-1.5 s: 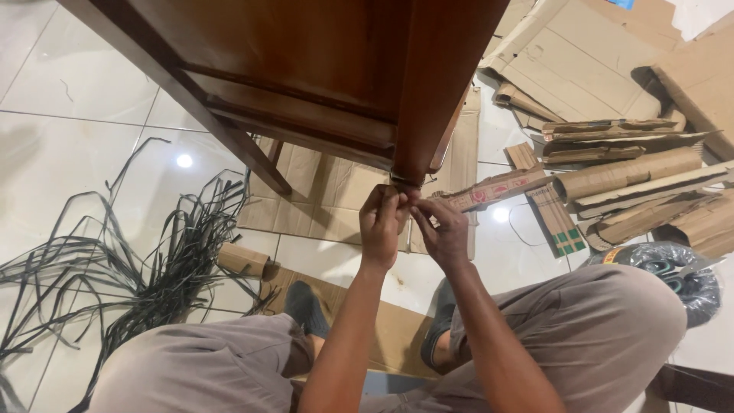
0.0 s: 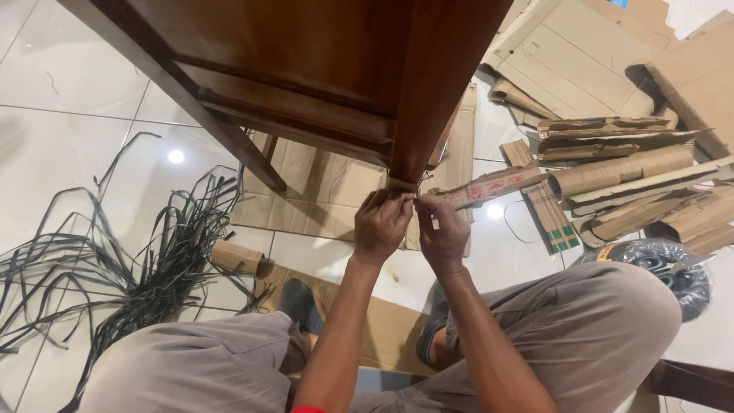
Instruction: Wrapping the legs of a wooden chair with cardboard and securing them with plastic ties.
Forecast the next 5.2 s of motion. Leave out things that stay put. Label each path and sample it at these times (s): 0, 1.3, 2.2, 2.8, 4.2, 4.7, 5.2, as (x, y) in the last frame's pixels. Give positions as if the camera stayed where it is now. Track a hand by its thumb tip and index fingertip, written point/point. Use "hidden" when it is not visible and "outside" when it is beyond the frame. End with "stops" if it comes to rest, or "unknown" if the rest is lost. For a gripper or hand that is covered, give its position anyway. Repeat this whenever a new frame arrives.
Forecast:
left hand: (409, 195)/(412, 196) (407, 204)/(409, 201) (402, 204)/(406, 205) (402, 204)/(405, 203) (386, 205)/(384, 205) (333, 231)/(333, 232) (256, 285)/(250, 283)
right hand: (423, 202)/(416, 199) (414, 205)/(412, 206) (431, 197)/(437, 211) (459, 180)/(452, 189) (418, 217)/(416, 231) (371, 240)/(373, 252) (335, 260)/(339, 271)

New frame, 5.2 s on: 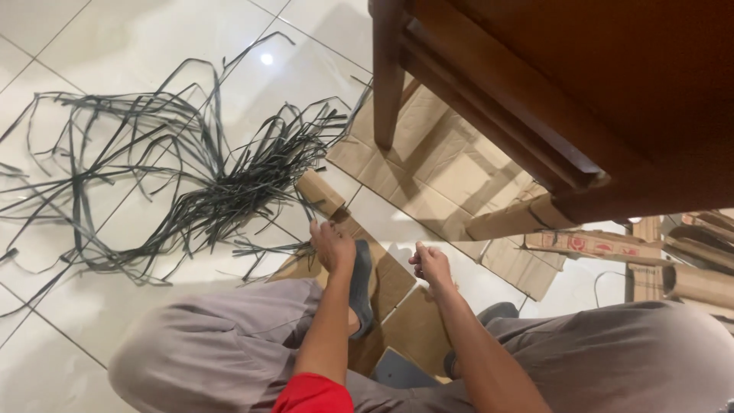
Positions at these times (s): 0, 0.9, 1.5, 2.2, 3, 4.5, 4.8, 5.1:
black plastic tie: hidden (406, 211) (492, 277) (530, 248) (510, 235) (507, 247) (511, 253) (516, 250)
left hand: (341, 231)/(335, 226) (409, 211)/(408, 203) (480, 209)/(478, 187) (523, 254)/(534, 223) (496, 233)/(491, 231) (502, 262)/(503, 257) (506, 266)/(506, 260) (514, 253)/(515, 249)
right hand: (418, 243)/(416, 256) (418, 221)/(409, 223) (521, 277)/(517, 280) (531, 242)/(521, 245) (545, 251)/(534, 246) (518, 251)/(519, 252) (516, 250)/(515, 257) (527, 254)/(523, 259)

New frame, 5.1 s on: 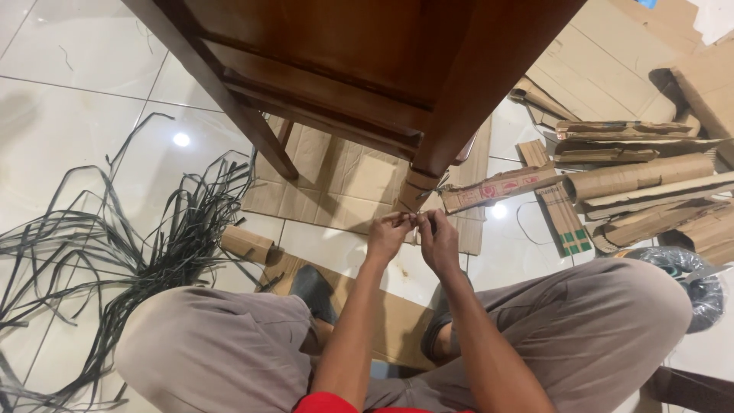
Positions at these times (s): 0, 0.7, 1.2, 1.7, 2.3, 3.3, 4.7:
left hand: (416, 221)/(416, 217) (416, 226)/(415, 227) (412, 221)/(413, 226) (410, 223)/(411, 229) (408, 218)/(402, 222) (413, 219)/(415, 218) (397, 213)/(397, 221)
right hand: (420, 218)/(420, 223) (427, 236)/(428, 238) (416, 231)/(417, 224) (418, 224)/(419, 223) (412, 226)/(410, 220) (412, 218)/(416, 221) (441, 203)/(446, 209)

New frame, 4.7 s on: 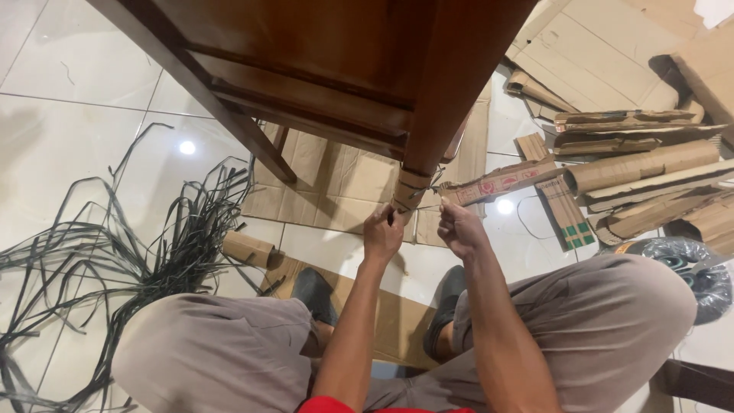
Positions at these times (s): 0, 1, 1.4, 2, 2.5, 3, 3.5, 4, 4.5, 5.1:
left hand: (397, 214)/(397, 222) (393, 203)/(403, 213) (401, 202)/(410, 210) (392, 203)/(400, 210) (408, 212)/(411, 219) (404, 205)/(414, 211) (413, 212)/(409, 220) stops
right hand: (441, 203)/(446, 209) (452, 176)/(452, 184) (435, 177)/(434, 177) (425, 207)/(427, 207) (421, 216)/(421, 212) (416, 217)/(416, 213) (416, 219)/(413, 214) (420, 216)/(421, 211) (417, 219)/(414, 211) (415, 214)/(413, 209)

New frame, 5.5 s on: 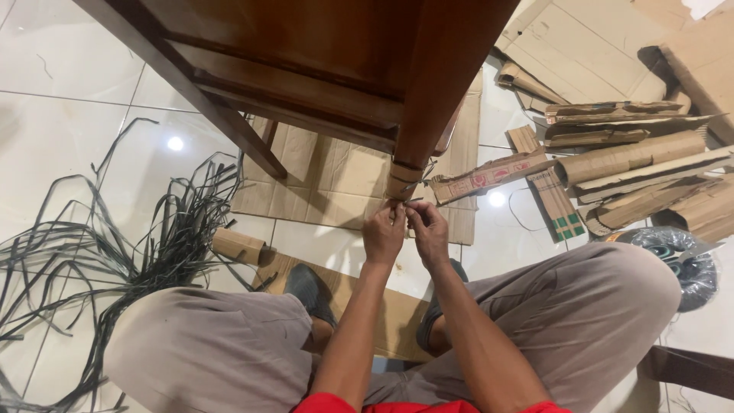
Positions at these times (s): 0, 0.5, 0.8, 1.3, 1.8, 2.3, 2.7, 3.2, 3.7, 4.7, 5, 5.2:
black plastic tie: (404, 203) (409, 203) (409, 200) (398, 200) (395, 200) (400, 201) (398, 203) (395, 205) (391, 203) (383, 199) stops
left hand: (402, 205)/(400, 209) (398, 208)/(390, 197) (398, 206)/(394, 199) (392, 203)/(384, 203) (387, 205)/(379, 201) (387, 205)/(379, 204) (384, 204)/(379, 202) (402, 206)/(384, 203) (402, 203)/(369, 191) (403, 203)/(379, 187) stops
right hand: (407, 209)/(408, 204) (422, 202)/(428, 211) (422, 201)/(425, 209) (412, 201)/(413, 212) (424, 196)/(425, 202) (440, 190)/(435, 202) (438, 198)/(431, 207) (407, 209)/(407, 209) (395, 217)/(391, 217) (394, 221)/(393, 220) stops

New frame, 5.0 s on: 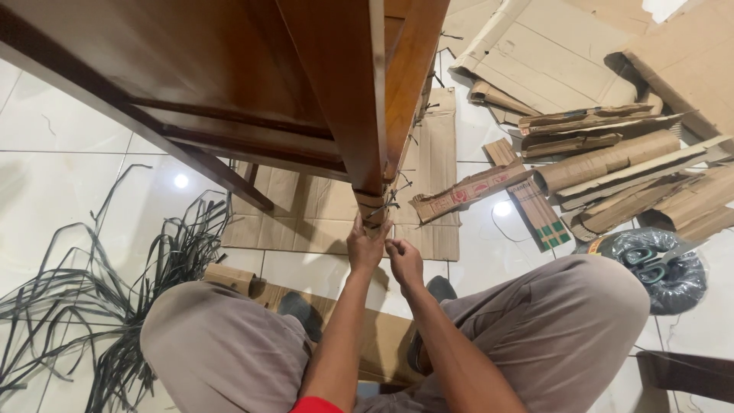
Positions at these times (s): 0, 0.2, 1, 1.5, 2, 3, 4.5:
long black plastic tie: hidden hidden hidden hidden (221, 303) (271, 226) (242, 187)
left hand: (393, 223)/(373, 211) (394, 226)/(372, 211) (349, 247)/(345, 240) (295, 271)/(290, 267) (247, 309)/(239, 310) (328, 284)/(325, 278) (211, 277)/(202, 275)
right hand: (385, 243)/(384, 241) (384, 243)/(383, 242) (362, 253)/(360, 254) (323, 285)/(325, 283) (314, 308)/(314, 304) (309, 257)/(304, 262) (321, 316)/(316, 296)

